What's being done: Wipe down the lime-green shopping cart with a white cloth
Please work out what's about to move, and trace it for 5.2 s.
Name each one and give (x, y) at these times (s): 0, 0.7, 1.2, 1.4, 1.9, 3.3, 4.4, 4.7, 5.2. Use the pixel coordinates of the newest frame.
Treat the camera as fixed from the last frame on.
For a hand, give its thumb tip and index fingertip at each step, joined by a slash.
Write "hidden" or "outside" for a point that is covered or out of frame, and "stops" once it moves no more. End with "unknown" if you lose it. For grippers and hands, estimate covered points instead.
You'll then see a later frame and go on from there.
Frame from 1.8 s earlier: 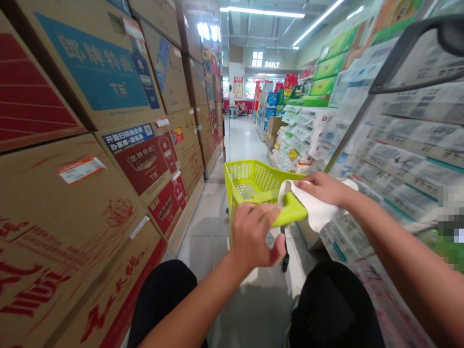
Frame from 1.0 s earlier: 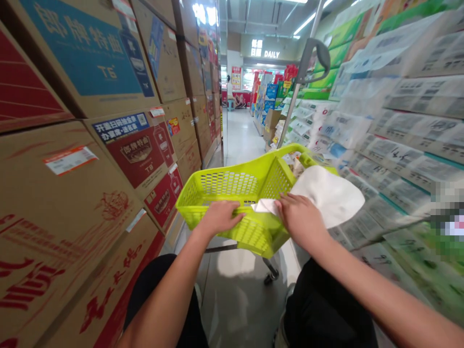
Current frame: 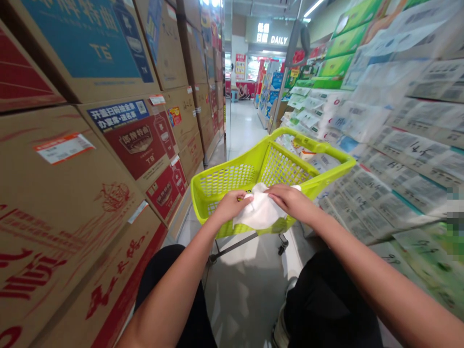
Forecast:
white cloth: (262, 208) (270, 204) (266, 206) (297, 193) (310, 189) (273, 205) (321, 193) (304, 200) (321, 189)
left hand: (253, 197)/(247, 205) (254, 207)/(255, 199) (252, 205)/(245, 195) (253, 218)/(240, 212) (245, 219)/(239, 215) (247, 217)/(242, 214) (256, 221)/(248, 217) (262, 222)/(254, 219) (262, 222)/(253, 218)
right hand: (270, 197)/(262, 197) (269, 192)/(275, 191) (266, 199)/(269, 201) (297, 179)/(302, 185) (314, 177)/(312, 177) (272, 216)/(272, 193) (326, 186)/(331, 167) (290, 215)/(294, 189) (311, 188)/(323, 170)

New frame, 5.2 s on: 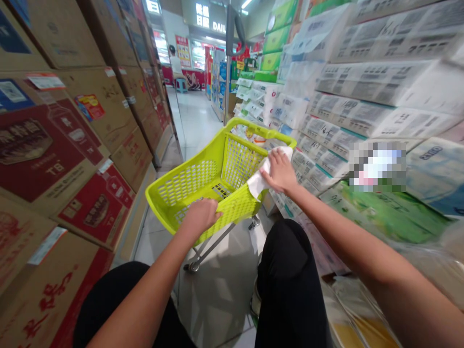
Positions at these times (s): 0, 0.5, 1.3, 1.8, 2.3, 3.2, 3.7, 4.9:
lime-green shopping cart: (220, 179) (218, 181) (217, 181) (219, 182) (224, 181) (217, 176) (224, 177) (232, 173)
white cloth: (267, 172) (265, 176) (275, 167) (241, 197) (261, 183) (233, 198) (251, 204) (245, 212)
left hand: (220, 213)/(212, 211) (218, 215)/(209, 213) (219, 214)/(211, 213) (220, 213)/(213, 214) (235, 211)/(229, 204) unknown
right hand: (258, 172)/(267, 155) (268, 169)/(272, 153) (275, 155)/(282, 142) (243, 190)/(248, 171) (251, 178)/(257, 163) (232, 202)/(229, 190) (246, 216)/(251, 214) (225, 216)/(236, 211)

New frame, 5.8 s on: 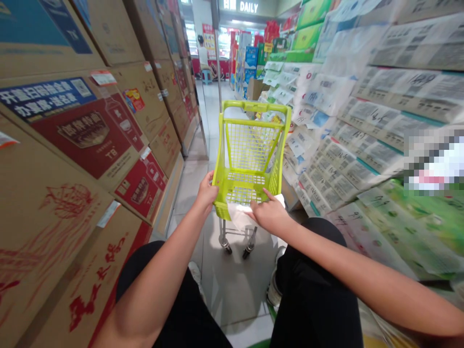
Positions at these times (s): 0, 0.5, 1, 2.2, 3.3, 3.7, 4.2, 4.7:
lime-green shopping cart: (249, 166) (251, 167) (257, 168) (227, 174) (233, 168) (219, 174) (224, 170) (223, 169)
white cloth: (250, 213) (251, 219) (273, 222) (278, 189) (252, 189) (270, 194) (243, 187) (249, 187)
right hand: (244, 212)/(253, 207) (244, 216)/(251, 211) (256, 222)/(260, 221) (277, 185)/(276, 184) (222, 169)/(230, 182) (264, 176)/(267, 184) (235, 172)/(238, 179) (226, 170)/(231, 179)

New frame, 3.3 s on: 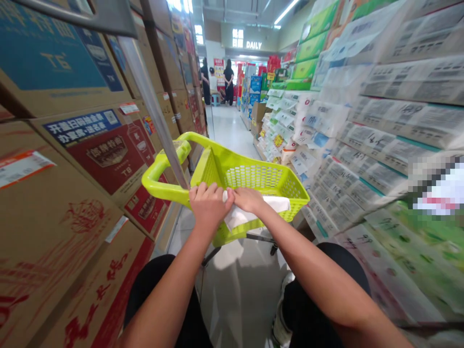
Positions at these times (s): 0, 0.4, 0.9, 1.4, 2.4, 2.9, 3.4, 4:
lime-green shopping cart: (236, 189) (222, 194) (227, 190) (226, 189) (232, 189) (236, 191) (231, 189) (229, 189)
white cloth: (254, 209) (272, 213) (246, 206) (252, 206) (287, 201) (277, 200) (255, 204) (269, 221)
left hand: (229, 191)/(221, 198) (211, 191)/(207, 200) (221, 189)/(219, 196) (223, 190)/(221, 198) (236, 192)/(233, 191) (238, 191)/(235, 188) (233, 195)/(232, 197) (205, 181)/(206, 171)
right hand: (226, 189)/(233, 200) (267, 195)/(270, 203) (238, 192)/(241, 198) (229, 190)/(234, 198) (283, 190)/(285, 196) (275, 190)/(275, 195) (245, 192)/(246, 199) (274, 223)/(272, 206)

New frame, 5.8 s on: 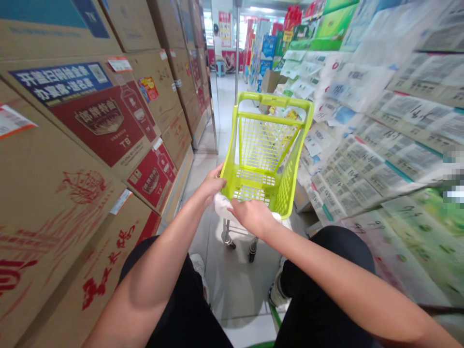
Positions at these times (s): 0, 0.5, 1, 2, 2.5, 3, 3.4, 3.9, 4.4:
lime-green shopping cart: (262, 164) (267, 166) (263, 167) (261, 172) (267, 164) (270, 160) (272, 162) stops
white cloth: (239, 215) (242, 214) (238, 221) (279, 197) (261, 186) (265, 188) (273, 183) (266, 184) (273, 183)
left hand: (226, 185)/(233, 162) (229, 185)/(237, 165) (221, 185)/(229, 171) (243, 226)/(231, 220) (234, 196)/(229, 197) (238, 190)/(242, 178) (240, 194)/(239, 178) (239, 193)/(232, 190) (238, 192)/(232, 188)
right hand: (229, 210)/(237, 207) (235, 214)/(240, 211) (255, 219)/(263, 219) (260, 204)/(265, 205) (260, 190)/(258, 172) (275, 201)/(272, 192) (254, 178)/(265, 180) (258, 178)/(259, 181) (247, 184)/(258, 182)

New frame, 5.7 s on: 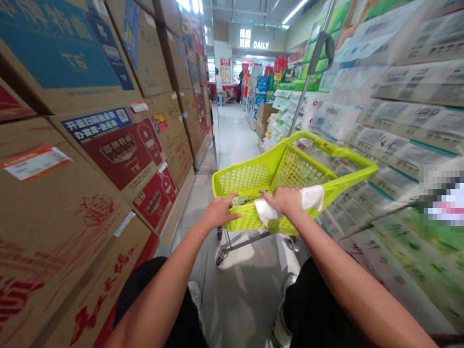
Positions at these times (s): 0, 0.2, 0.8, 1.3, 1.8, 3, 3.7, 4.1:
white cloth: (286, 205) (316, 196) (331, 188) (329, 190) (269, 205) (291, 195) (297, 195) (330, 186)
left hand: (240, 215)/(238, 197) (241, 216)/(240, 196) (240, 214)/(234, 210) (238, 211)/(229, 209) (239, 210)/(233, 208) (243, 207)/(234, 206) (242, 211)/(235, 209) (240, 216)/(231, 214)
right hand: (263, 191)/(278, 198) (282, 184)/(293, 194) (301, 184)/(307, 188) (316, 179)/(321, 178) (267, 203)/(267, 194) (267, 196)/(274, 188) (270, 199)/(276, 187) (312, 183)/(313, 172)

